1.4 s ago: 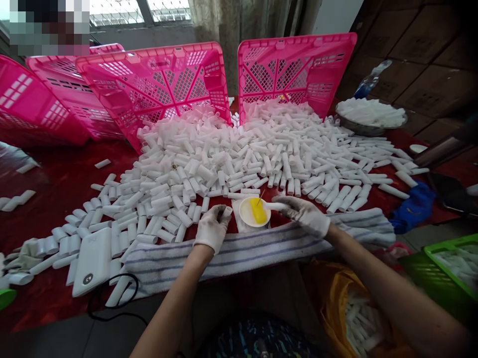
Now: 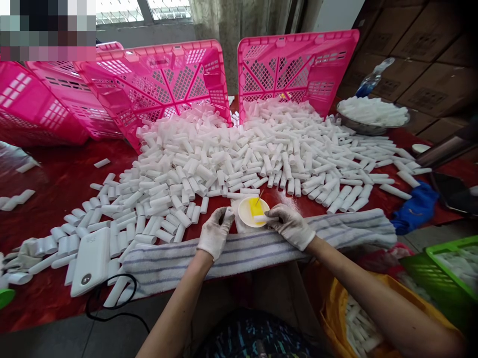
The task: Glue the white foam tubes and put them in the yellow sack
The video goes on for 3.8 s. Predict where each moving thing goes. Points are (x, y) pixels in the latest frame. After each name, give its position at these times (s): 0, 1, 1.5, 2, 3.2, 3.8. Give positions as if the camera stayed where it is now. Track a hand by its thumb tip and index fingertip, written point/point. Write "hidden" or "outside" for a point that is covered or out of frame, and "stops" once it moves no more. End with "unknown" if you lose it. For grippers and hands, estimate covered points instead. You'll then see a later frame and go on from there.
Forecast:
white foam tube: (228, 213) (260, 241) hidden hidden hidden hidden
white foam tube: (262, 219) (275, 244) hidden hidden hidden hidden
white foam tube: hidden hidden hidden (217, 197) (228, 218) (237, 223)
white foam tube: hidden hidden hidden hidden (263, 215) (275, 219)
left hand: (233, 213)/(231, 210) (263, 227)/(270, 243) (209, 204)/(202, 196) (222, 207)/(216, 200) (231, 219)/(229, 211) (246, 227)/(240, 218)
right hand: (267, 220)/(268, 216) (271, 231)/(275, 244) unknown

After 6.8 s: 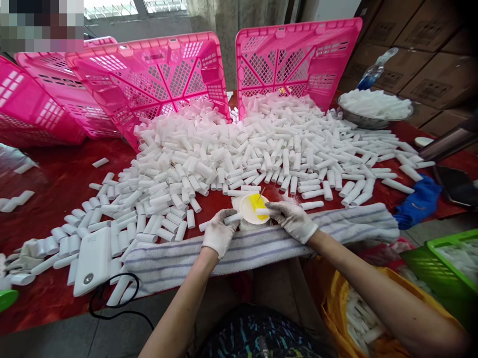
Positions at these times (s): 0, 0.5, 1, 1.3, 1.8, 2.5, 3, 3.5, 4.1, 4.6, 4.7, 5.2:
white foam tube: (233, 219) (247, 224) (253, 226) (258, 242) (297, 249) hidden hidden hidden hidden hidden hidden hidden
white foam tube: (266, 212) (268, 220) (272, 221) (272, 246) (311, 250) hidden hidden hidden hidden hidden hidden hidden
white foam tube: hidden hidden hidden hidden hidden (217, 217) (233, 207) (232, 208) (232, 215) (250, 224) (252, 226) (276, 246)
white foam tube: hidden hidden hidden hidden hidden hidden (263, 200) (263, 209) (264, 213) (270, 218) (272, 220) (291, 249)
left hand: (239, 220)/(236, 212) (258, 225)/(249, 219) (262, 229)/(257, 221) (265, 227)/(264, 248) (302, 238)/(302, 257) (215, 220)/(218, 213) (231, 214)/(231, 204) (231, 211)/(230, 205) (236, 216)/(234, 209) (256, 228)/(251, 219) (259, 228)/(255, 222) (280, 234)/(284, 252)
right hand: (271, 214)/(265, 205) (276, 214)/(273, 214) (278, 212)/(278, 216) (273, 235)/(280, 245) (315, 234)/(310, 248) (298, 205)/(289, 200) (268, 201)/(267, 197) (271, 210)/(267, 205) (271, 214)/(268, 211) (276, 209)/(277, 212) (276, 211)/(278, 215) (296, 237)/(299, 251)

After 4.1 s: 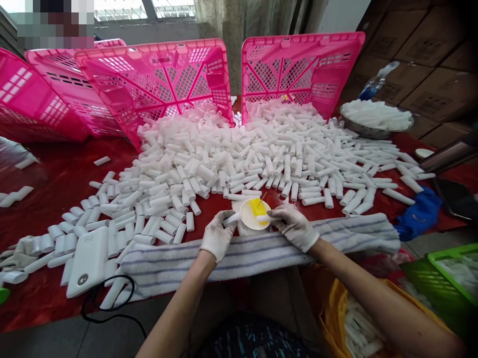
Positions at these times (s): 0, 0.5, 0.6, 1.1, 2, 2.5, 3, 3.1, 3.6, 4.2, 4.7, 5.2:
white foam tube: (232, 219) (250, 229) (252, 231) (276, 253) hidden hidden hidden hidden hidden hidden hidden hidden
white foam tube: (264, 219) (270, 225) (273, 227) (291, 257) hidden hidden hidden hidden hidden hidden hidden hidden
white foam tube: hidden hidden hidden hidden hidden hidden (213, 218) (214, 214) (230, 221) (230, 221) (256, 238) (279, 264)
white foam tube: hidden hidden hidden hidden hidden (302, 199) (264, 210) (265, 210) (266, 214) (274, 220) (283, 240) (295, 269)
left hand: (236, 221)/(234, 213) (257, 233)/(251, 224) (259, 234)/(255, 228) (281, 241)/(284, 260) (204, 220)/(192, 214) (223, 224)/(213, 208) (218, 220)/(213, 213) (217, 216)/(213, 211) (232, 222)/(227, 218) (240, 221)/(234, 215) (265, 232)/(263, 245) (286, 245)/(289, 271)
right hand: (271, 220)/(269, 216) (278, 215)/(278, 218) (277, 217)/(279, 222) (297, 245)/(300, 259) (329, 210)/(323, 200) (299, 199)/(294, 195) (270, 210)/(269, 207) (271, 212)/(269, 205) (273, 216)/(270, 212) (279, 220)/(279, 216) unknown

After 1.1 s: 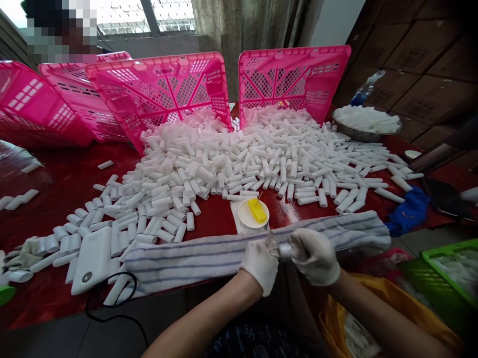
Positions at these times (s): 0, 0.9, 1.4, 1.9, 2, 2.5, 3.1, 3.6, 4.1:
white foam tube: hidden hidden hidden (213, 217) (214, 213) (229, 219) (229, 218) (253, 234) (275, 258)
white foam tube: hidden hidden (297, 197) (262, 209) (262, 208) (263, 212) (271, 217) (278, 235) (289, 260)
left hand: (276, 236)/(280, 254) (204, 219)/(193, 213) (222, 222)/(213, 208) (217, 219)/(213, 212) (217, 214)/(213, 210) (230, 221)/(226, 217) (238, 219)/(233, 213) (261, 228)/(260, 240) (281, 240)/(285, 264)
right hand: (291, 238)/(294, 252) (323, 208)/(317, 198) (295, 197)/(290, 194) (267, 209)/(266, 206) (268, 210)/(266, 204) (270, 214)/(267, 210) (275, 217)/(275, 213) unknown

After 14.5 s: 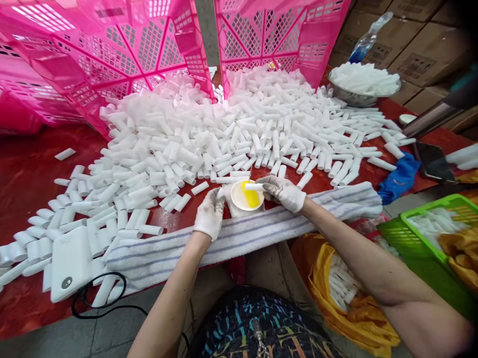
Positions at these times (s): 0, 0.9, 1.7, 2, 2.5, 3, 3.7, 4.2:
white foam tube: (221, 194) (225, 197) (249, 221) (270, 228) (293, 233) hidden hidden hidden
white foam tube: (255, 187) (258, 195) (267, 218) (285, 228) (310, 228) hidden hidden hidden
left hand: (223, 198)/(220, 190) (229, 199)/(227, 193) (256, 213)/(255, 222) (269, 214)/(275, 228) (281, 218)/(283, 217) (211, 189)/(207, 183) (224, 198)/(221, 191) (228, 199)/(225, 192)
right hand: (262, 185)/(256, 184) (262, 197)/(260, 188) (271, 207)/(274, 212) (289, 210)/(288, 227) (321, 209)/(314, 221) unknown

